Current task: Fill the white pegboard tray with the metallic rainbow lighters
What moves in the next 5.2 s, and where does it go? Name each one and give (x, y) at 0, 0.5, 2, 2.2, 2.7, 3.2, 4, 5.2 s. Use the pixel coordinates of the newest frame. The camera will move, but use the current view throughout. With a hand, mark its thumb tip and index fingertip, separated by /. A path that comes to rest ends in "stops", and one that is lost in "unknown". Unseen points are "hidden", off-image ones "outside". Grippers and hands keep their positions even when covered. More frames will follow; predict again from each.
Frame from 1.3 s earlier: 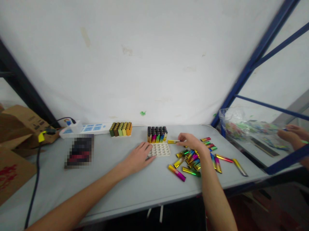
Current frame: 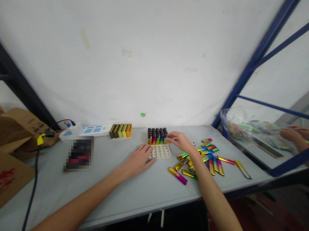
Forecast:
gold-silver metallic lighter: (169, 141) (176, 139) hidden hidden (186, 143) (186, 143) (186, 143) (166, 138)
green-gold metallic lighter: hidden hidden (173, 136) (159, 138) (153, 145) (155, 142) stops
left hand: (155, 158)/(155, 151) (155, 158)/(154, 151) (154, 157)/(156, 149) (155, 158)/(157, 153) (156, 158)/(157, 159) (156, 158)/(157, 158) (154, 156)/(154, 155) (155, 158)/(156, 158)
right hand: (166, 139)/(166, 138) (173, 140)/(172, 140) (176, 133)/(175, 131) (162, 137)/(161, 132) (156, 143)/(153, 138) (156, 143)/(155, 139) (183, 140)/(186, 139) (166, 139)/(166, 133)

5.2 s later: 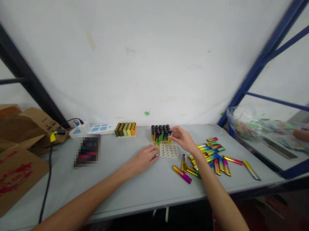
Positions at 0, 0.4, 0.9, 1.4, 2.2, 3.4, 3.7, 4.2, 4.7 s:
gold-silver metallic lighter: (170, 136) (164, 140) (163, 141) (159, 140) stops
magenta-gold metallic lighter: (182, 175) (182, 175) (182, 175) (182, 175) (182, 175) (175, 149) (167, 136) (163, 141) (165, 141)
right hand: (170, 137)/(170, 131) (164, 141)/(164, 136) (162, 144)/(159, 136) (197, 135)/(195, 134) (196, 148)/(196, 139) (173, 147)/(172, 146) (164, 135)/(164, 136) (160, 145)/(166, 146) (164, 143)/(161, 140)

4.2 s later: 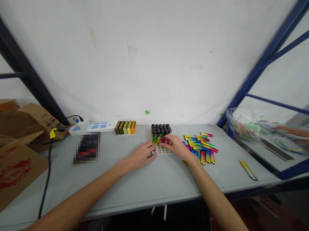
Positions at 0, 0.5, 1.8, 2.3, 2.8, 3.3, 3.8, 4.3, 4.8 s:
blue-gold metallic lighter: hidden hidden (178, 140) (169, 138) (168, 138) stops
gold-silver metallic lighter: (176, 150) (176, 150) (176, 150) (176, 150) (176, 150) (176, 150) (176, 150) (175, 149) (177, 139)
right hand: (160, 144)/(166, 145) (164, 142)/(161, 140) (176, 142)/(177, 139) (169, 139)/(170, 136) (167, 136)/(170, 135) (167, 140)/(165, 133) (173, 143)/(173, 140) (174, 145)/(172, 143) (175, 140)/(173, 137)

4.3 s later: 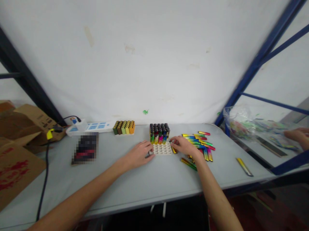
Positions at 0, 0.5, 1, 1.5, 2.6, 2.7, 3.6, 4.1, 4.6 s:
gold-silver metallic lighter: (173, 148) (175, 138) (168, 138) (169, 139) hidden hidden hidden hidden hidden
green-gold metallic lighter: (189, 164) (189, 164) (189, 164) (189, 164) (171, 139) (167, 137) (157, 137) (155, 139) (154, 138)
right hand: (172, 144)/(170, 141) (173, 139)/(171, 136) (168, 139)/(168, 135) (170, 143)/(169, 142) (171, 141)/(168, 138) (168, 139)/(164, 135) (156, 139)/(158, 137) (154, 140)/(154, 137) (154, 141)/(152, 135)

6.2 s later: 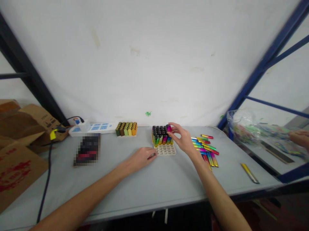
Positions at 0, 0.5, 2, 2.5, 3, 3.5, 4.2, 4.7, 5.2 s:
magenta-gold metallic lighter: (169, 131) (168, 136) (161, 142) stops
blue-gold metallic lighter: hidden hidden (195, 156) (175, 144) (167, 136) (166, 139) (167, 140) (166, 140) (168, 138)
right hand: (169, 133)/(169, 125) (168, 137)/(169, 130) (194, 158)/(194, 154) (174, 147)/(175, 143) (166, 139)/(166, 134) (168, 140)/(165, 137) (169, 140)/(165, 137) (163, 141)/(163, 139) (168, 137)/(166, 133)

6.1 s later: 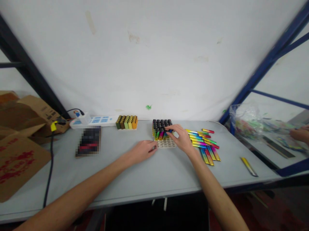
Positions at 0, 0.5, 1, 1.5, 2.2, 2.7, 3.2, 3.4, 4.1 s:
gold-silver metallic lighter: (190, 132) (190, 132) (188, 131) (187, 130) (183, 125) (174, 128) (172, 132) stops
right hand: (168, 133)/(165, 129) (168, 133)/(164, 130) (174, 127)/(171, 125) (184, 131)/(186, 129) (180, 127)/(178, 125) (174, 130)/(174, 127) (169, 134)/(169, 132) (170, 134)/(170, 130) (169, 134)/(168, 130)

